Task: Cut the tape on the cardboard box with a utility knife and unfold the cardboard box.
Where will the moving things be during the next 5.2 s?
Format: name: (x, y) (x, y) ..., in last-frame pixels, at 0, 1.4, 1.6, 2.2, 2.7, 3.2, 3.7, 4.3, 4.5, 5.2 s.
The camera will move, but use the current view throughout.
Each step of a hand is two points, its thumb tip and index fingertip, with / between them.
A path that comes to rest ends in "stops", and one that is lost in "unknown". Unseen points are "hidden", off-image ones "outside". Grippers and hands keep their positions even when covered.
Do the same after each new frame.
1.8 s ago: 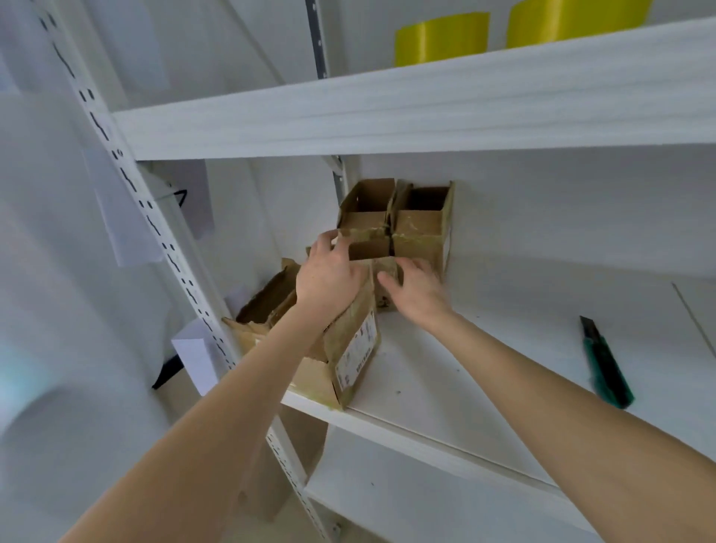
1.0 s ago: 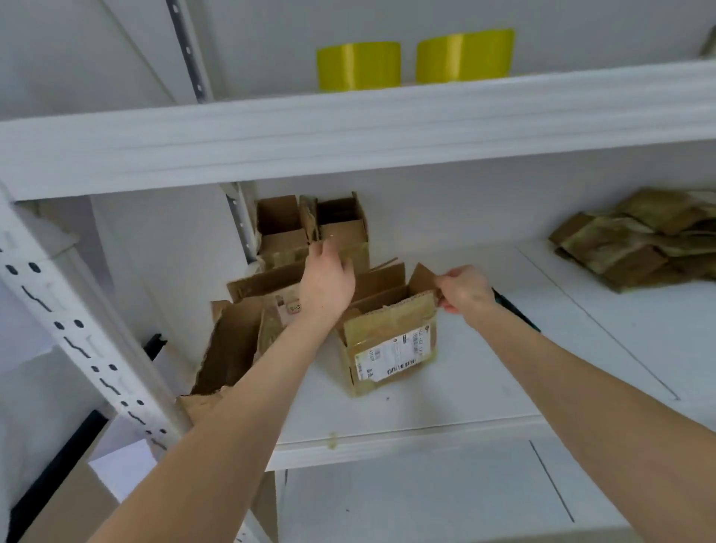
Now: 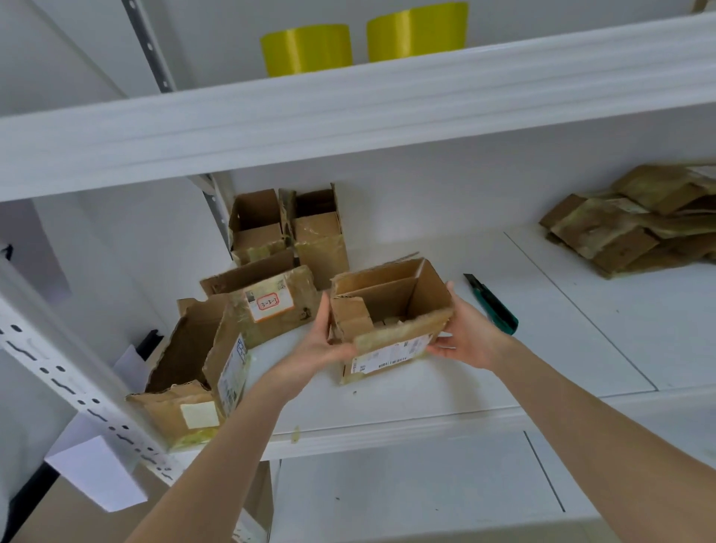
cardboard box with white barcode label: (389, 319) (383, 287) (383, 285) (384, 289) stops
green utility knife: (492, 305) (487, 297) (487, 298) (456, 300) (454, 309) (454, 324) (471, 340) (418, 273) (435, 288) (425, 316)
left hand: (367, 352)/(334, 290) (391, 309)/(381, 248) (389, 308)/(381, 247) (396, 315)/(382, 254) (395, 319)/(384, 255) (394, 317)/(385, 255) (397, 314)/(380, 251) (381, 262)/(365, 236) stops
right hand: (442, 280)/(415, 306) (456, 318)/(468, 297) (473, 316)/(479, 306) (446, 293)/(448, 301) (454, 311)/(451, 297) (451, 319)/(447, 304) (461, 322)/(460, 323) (414, 261)/(415, 264) (428, 275)/(430, 270) (416, 302)/(412, 284)

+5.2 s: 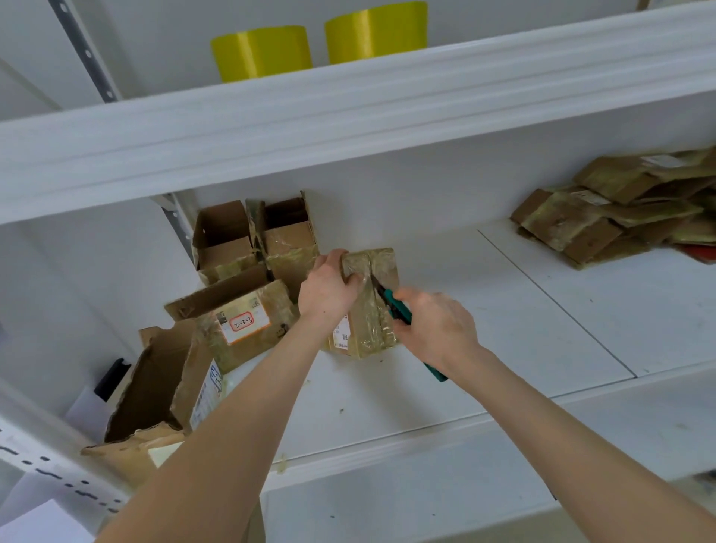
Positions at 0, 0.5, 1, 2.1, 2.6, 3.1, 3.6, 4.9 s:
cardboard box with white barcode label: (365, 303) (344, 298) (367, 280) (358, 287) (360, 310) (359, 309) (360, 307) (379, 315)
green utility knife: (407, 325) (422, 385) (426, 302) (422, 279) (461, 337) (452, 342) (462, 362) (468, 306)
left hand: (357, 269)/(345, 248) (331, 267)/(314, 251) (339, 254)/(320, 247) (357, 308)/(361, 240) (372, 341)/(363, 275) (374, 339)/(359, 276) (378, 337)/(361, 271) (382, 288)/(362, 280)
right hand: (397, 312)/(392, 293) (408, 368)/(402, 349) (423, 289)/(429, 294) (406, 281)/(411, 282) (443, 332)/(441, 314) (433, 333)/(431, 311) (439, 347)/(432, 322) (401, 316)/(399, 324)

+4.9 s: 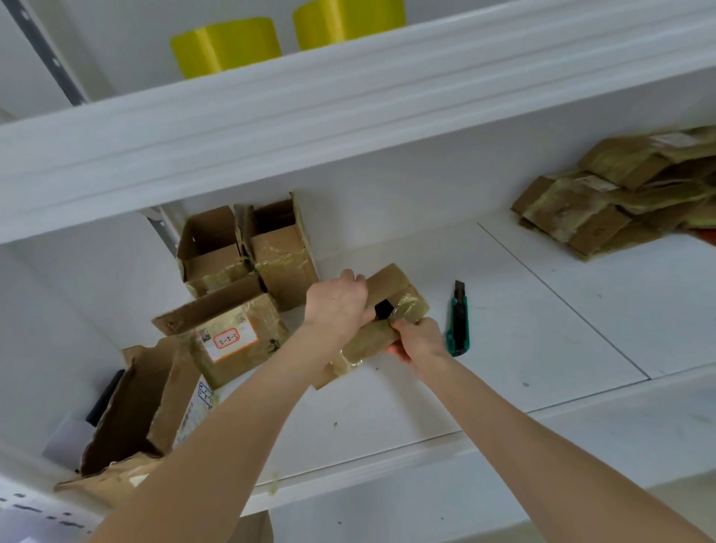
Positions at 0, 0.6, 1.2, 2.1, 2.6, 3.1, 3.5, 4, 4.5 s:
cardboard box with white barcode label: (371, 322) (364, 305) (369, 339) (375, 314) (362, 305) (372, 307) (369, 305) (361, 341) (372, 367)
left hand: (372, 294)/(351, 286) (324, 263)/(323, 285) (337, 302)/(305, 270) (308, 327)/(331, 296) (303, 325)/(311, 303) (310, 299)/(323, 305) (292, 299)/(308, 295) (314, 328)/(317, 315) (382, 360)/(360, 329)
right hand: (395, 322)/(393, 330) (410, 326)/(404, 314) (424, 299)/(417, 286) (410, 324)/(410, 309) (427, 274)/(414, 285) (383, 278)/(410, 284) (441, 286)/(425, 284) (418, 338)/(420, 327) (395, 337)/(398, 304)

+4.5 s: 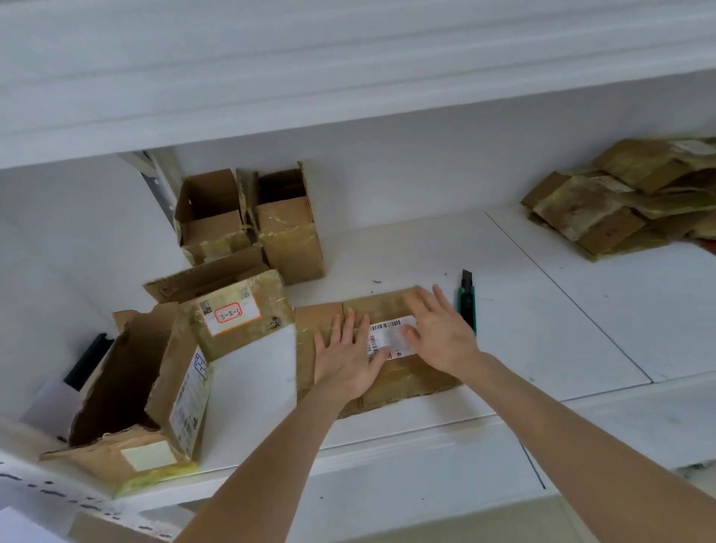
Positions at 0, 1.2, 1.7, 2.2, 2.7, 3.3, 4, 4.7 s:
cardboard box with white barcode label: (375, 350) (366, 351) (369, 351) (434, 296) (597, 248) (668, 169) (639, 152) (639, 152)
left hand: (386, 344)/(364, 311) (369, 357)/(349, 324) (367, 357)/(347, 325) (389, 289)/(356, 275) (593, 248)/(577, 248) (676, 147)/(683, 146) (586, 251)/(563, 207) (303, 296)/(287, 255)
right hand: (402, 322)/(407, 289) (372, 348)/(378, 316) (385, 349)/(406, 317) (500, 273)/(517, 242) outside outside (613, 236)/(608, 198) (340, 313)/(337, 274)

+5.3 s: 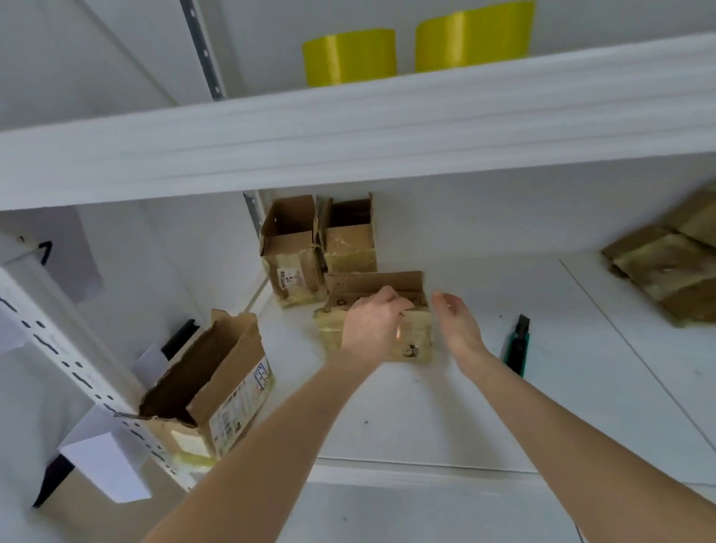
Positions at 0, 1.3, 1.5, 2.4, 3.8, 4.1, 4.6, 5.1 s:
green utility knife: (517, 348) (517, 348) (517, 348) (485, 359) (502, 380) (468, 314) (445, 298) (440, 299)
taped cardboard box with red-marked sticker: (375, 319) (410, 331) (407, 333) (394, 323) (396, 310) (420, 315) (406, 313) (410, 317)
left hand: (390, 314)/(407, 303) (378, 314)/(356, 278) (402, 372)/(407, 288) (392, 359)/(403, 282) (408, 342)/(394, 265) (429, 304)/(388, 248) (401, 277)/(377, 233) (399, 282)/(382, 245)
right hand: (436, 289)/(441, 292) (444, 313)/(444, 306) (445, 317)/(443, 314) (483, 341)/(481, 353) (494, 362)/(493, 355) (464, 301)/(461, 308) (438, 283)/(441, 288) (437, 301)/(438, 270)

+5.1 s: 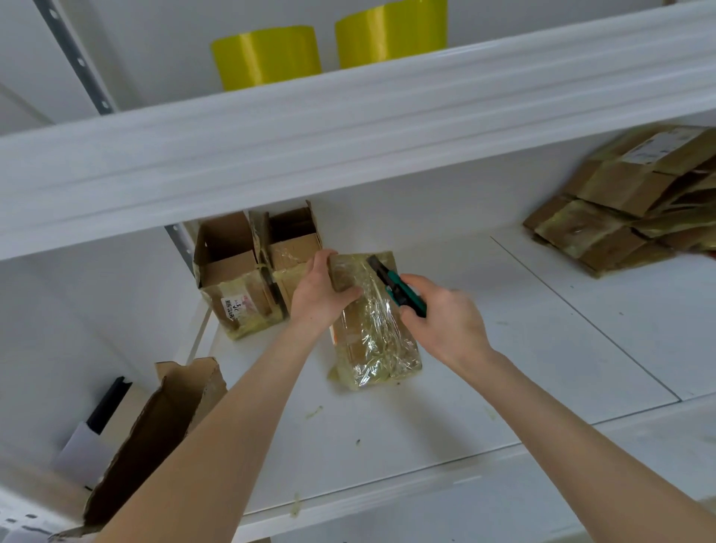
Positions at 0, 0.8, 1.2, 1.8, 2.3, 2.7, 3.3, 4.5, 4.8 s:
green utility knife: (407, 297) (401, 362) (428, 354) (434, 311) (425, 304) (418, 315) (460, 360) (463, 363) (467, 373)
taped cardboard box with red-marked sticker: (373, 319) (358, 321) (368, 303) (371, 307) (347, 309) (353, 327) (359, 337) stops
left hand: (362, 288)/(336, 253) (344, 295)/(317, 266) (347, 281)/(310, 260) (352, 277)/(342, 274) (286, 311)/(279, 293) (380, 360)/(343, 281) (384, 373)/(366, 292) stops
right hand: (406, 300)/(399, 268) (396, 359)/(382, 341) (429, 360)/(426, 343) (427, 312)/(427, 311) (417, 302)/(417, 303) (413, 311)/(411, 311) (454, 346)/(442, 329) (457, 353)/(441, 331) (455, 362)/(440, 336)

